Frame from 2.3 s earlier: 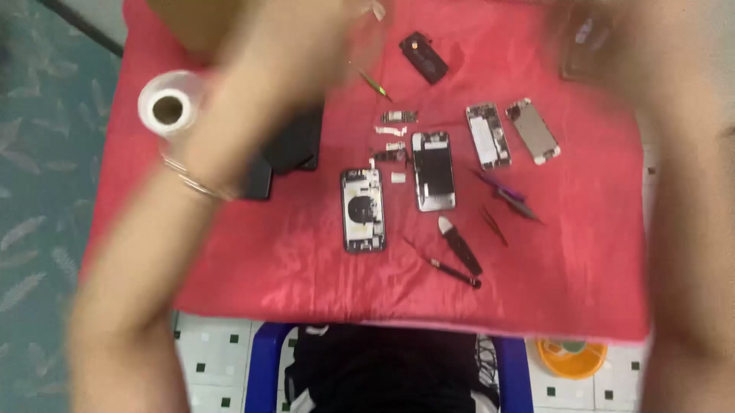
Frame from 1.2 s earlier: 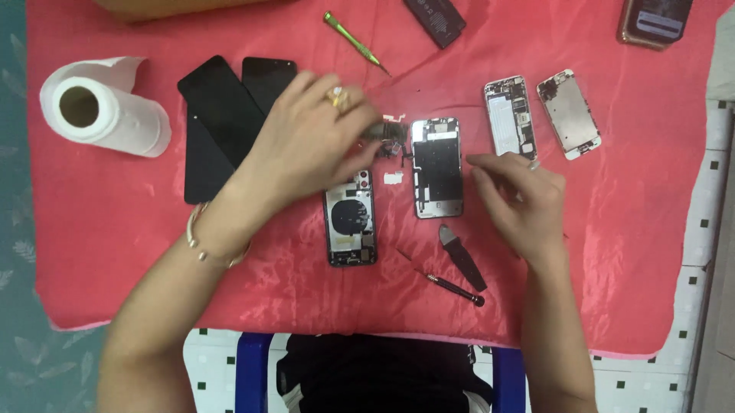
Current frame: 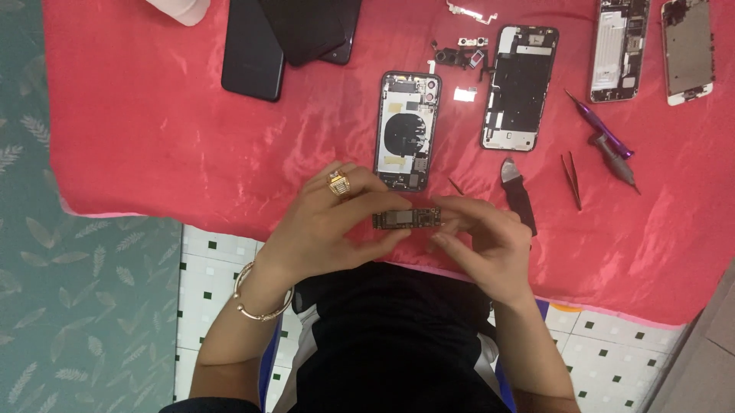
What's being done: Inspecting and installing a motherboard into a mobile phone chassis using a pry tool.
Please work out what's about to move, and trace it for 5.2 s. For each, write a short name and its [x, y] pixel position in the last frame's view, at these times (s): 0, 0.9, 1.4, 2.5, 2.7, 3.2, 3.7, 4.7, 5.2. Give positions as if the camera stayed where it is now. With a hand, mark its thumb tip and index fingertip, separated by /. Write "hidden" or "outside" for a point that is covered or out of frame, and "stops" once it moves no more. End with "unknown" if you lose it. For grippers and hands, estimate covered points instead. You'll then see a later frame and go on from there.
small phone motherboard: [407, 218] [410, 216] [408, 198] [419, 190] [422, 188] [426, 189] [419, 188] [418, 177] [396, 175]
left hand: [411, 229]/[405, 204] [413, 225]/[406, 197] [404, 208]/[404, 172] [391, 205]/[395, 180] [393, 204]/[397, 180] [405, 208]/[411, 188] [411, 201]/[415, 183] [404, 194]/[400, 160] [388, 178]/[386, 146]
right hand: [431, 233]/[438, 201] [444, 227]/[443, 204] [430, 224]/[434, 191] [453, 200]/[453, 175] [459, 194]/[458, 171] [449, 184]/[446, 171] [440, 182]/[436, 170] [442, 181]/[444, 160] [409, 210]/[416, 179]

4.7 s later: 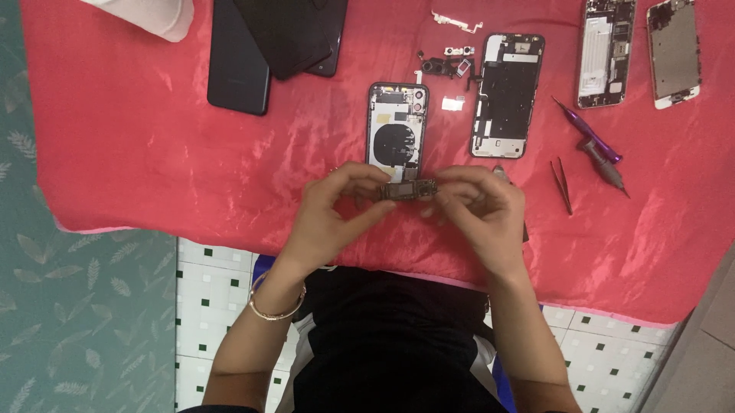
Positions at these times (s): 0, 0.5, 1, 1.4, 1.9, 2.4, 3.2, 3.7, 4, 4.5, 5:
small phone motherboard: [409, 190] [387, 188] [389, 130] [401, 130] [407, 134] [413, 135] [420, 129] [422, 130] [409, 134] [396, 138] [393, 142]
left hand: [395, 209]/[390, 176] [378, 192]/[376, 161] [379, 133]/[380, 105] [395, 129]/[399, 106] [396, 133]/[405, 106] [406, 138]/[418, 112] [389, 165]/[394, 155] [386, 174]/[386, 169] [376, 170]/[379, 164] stops
right hand: [432, 194]/[434, 173] [401, 224]/[407, 193] [435, 202]/[431, 188] [435, 198]/[431, 186] [437, 196]/[433, 183] [420, 142]/[419, 120] [428, 121]/[429, 103] [427, 120]/[429, 106] [417, 124]/[418, 109] [403, 130]/[401, 114] [397, 133]/[396, 115]

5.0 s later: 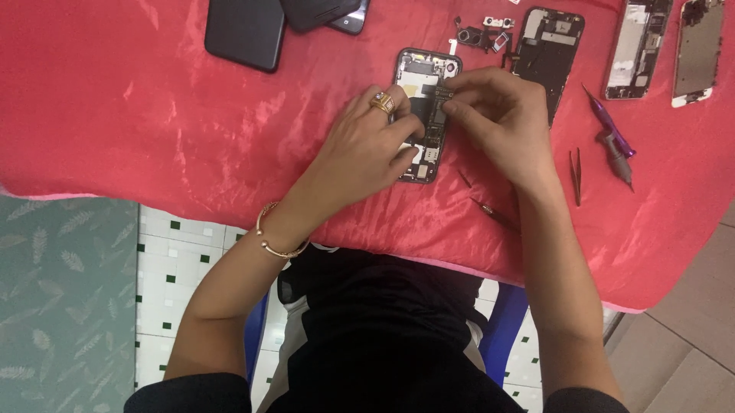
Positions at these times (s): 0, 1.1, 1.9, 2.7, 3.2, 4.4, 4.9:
small phone motherboard: [436, 115] [451, 105] [453, 110] [444, 111] stops
left hand: [408, 147]/[412, 135] [425, 137]/[426, 126] [431, 138]/[427, 130] [423, 138]/[421, 134] stops
right hand: [443, 105]/[445, 84] [460, 99]/[463, 79] [449, 111]/[449, 86] [439, 130]/[435, 85] [439, 139]/[444, 84] [440, 138]/[448, 81] [441, 132]/[446, 81]

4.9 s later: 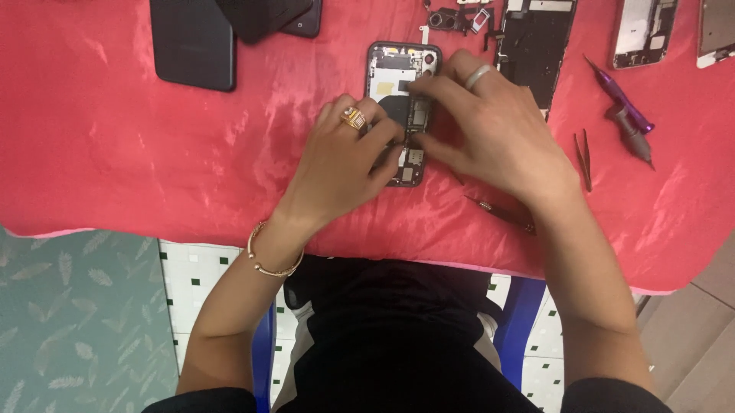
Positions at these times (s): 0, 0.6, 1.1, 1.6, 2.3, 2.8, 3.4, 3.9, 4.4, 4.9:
small phone motherboard: [419, 112] [411, 113] [408, 114] [412, 115] [418, 115] [418, 113] [430, 112] [426, 117] [399, 168] [399, 164]
open phone chassis with round black coil: [400, 114] [400, 114] [400, 114] [400, 114] [400, 114] [400, 114] [415, 117] [413, 116] [394, 156] [393, 153]
black-handled flat pry tool: hidden hidden hidden hidden hidden hidden hidden [536, 179] [546, 183] [451, 209]
left hand: [395, 144]/[395, 138] [395, 145]/[392, 141] [396, 146]/[394, 139] [398, 152]/[399, 140] [402, 160]/[403, 149] [406, 140]/[410, 129] [435, 124]/[417, 103] [428, 169]/[412, 93] [389, 191]/[390, 142] [404, 172]/[394, 152]
right hand: [416, 139]/[415, 83] [424, 129]/[427, 106] [423, 133]/[425, 109] [436, 121]/[429, 105] [441, 122]/[428, 108] [444, 125]/[429, 97] [486, 174]/[487, 159] [509, 226]/[522, 214] [534, 199]/[557, 175] [447, 230]/[452, 198]

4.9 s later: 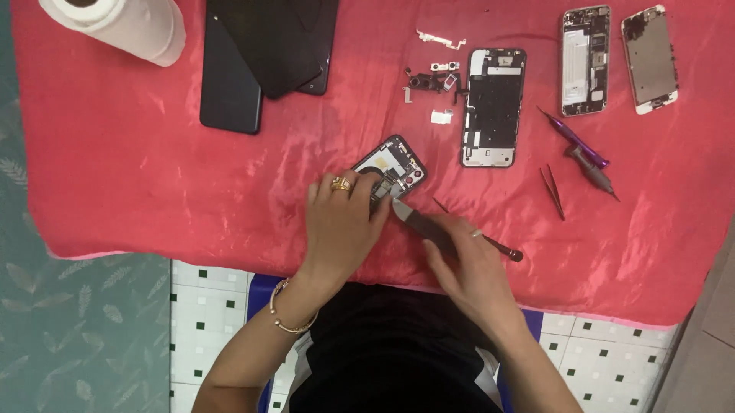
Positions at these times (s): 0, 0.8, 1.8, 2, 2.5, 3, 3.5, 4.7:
black-handled flat pry tool: [425, 226] [413, 217] [419, 225] [422, 226] [434, 225] [436, 225] [437, 224] [427, 239]
left hand: [386, 197]/[377, 180] [380, 197]/[377, 180] [379, 191]/[381, 170] [373, 198]/[377, 181] [381, 197]/[385, 181] [384, 200]/[389, 182] [388, 200]/[391, 183] [353, 223]/[352, 201]
right hand: [423, 245]/[426, 217] [415, 234]/[419, 211] [419, 241]/[422, 217] [423, 243]/[425, 219] [436, 239]/[435, 219] [436, 237]/[435, 217] [438, 237]/[437, 217] [431, 253]/[431, 231]

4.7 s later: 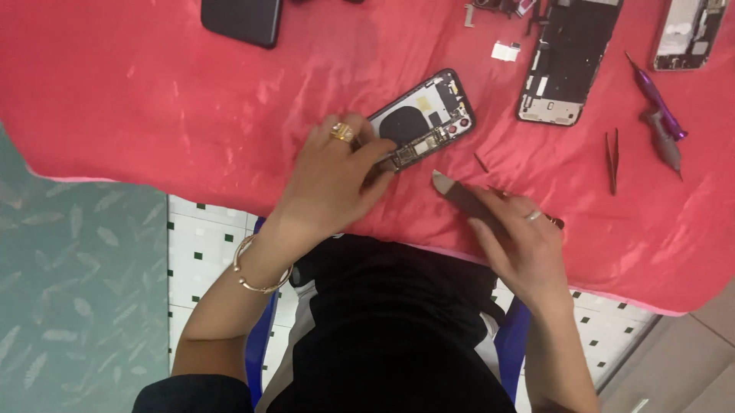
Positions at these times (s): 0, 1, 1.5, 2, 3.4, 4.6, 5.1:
small phone motherboard: [420, 148] [398, 160] [401, 153] [400, 143] [405, 157] [396, 160] [397, 161]
open phone chassis with round black coil: [408, 125] [388, 131] stops
left hand: [387, 173]/[390, 147] [372, 169]/[377, 153] [373, 170]/[373, 163] [386, 181]/[397, 168] [376, 176]/[368, 166] stops
right hand: [472, 218]/[476, 192] [410, 157]/[405, 146] [411, 155]/[410, 139] [409, 149]/[408, 133] [421, 148]/[430, 150] [424, 142]/[425, 153] [413, 159]/[406, 145]

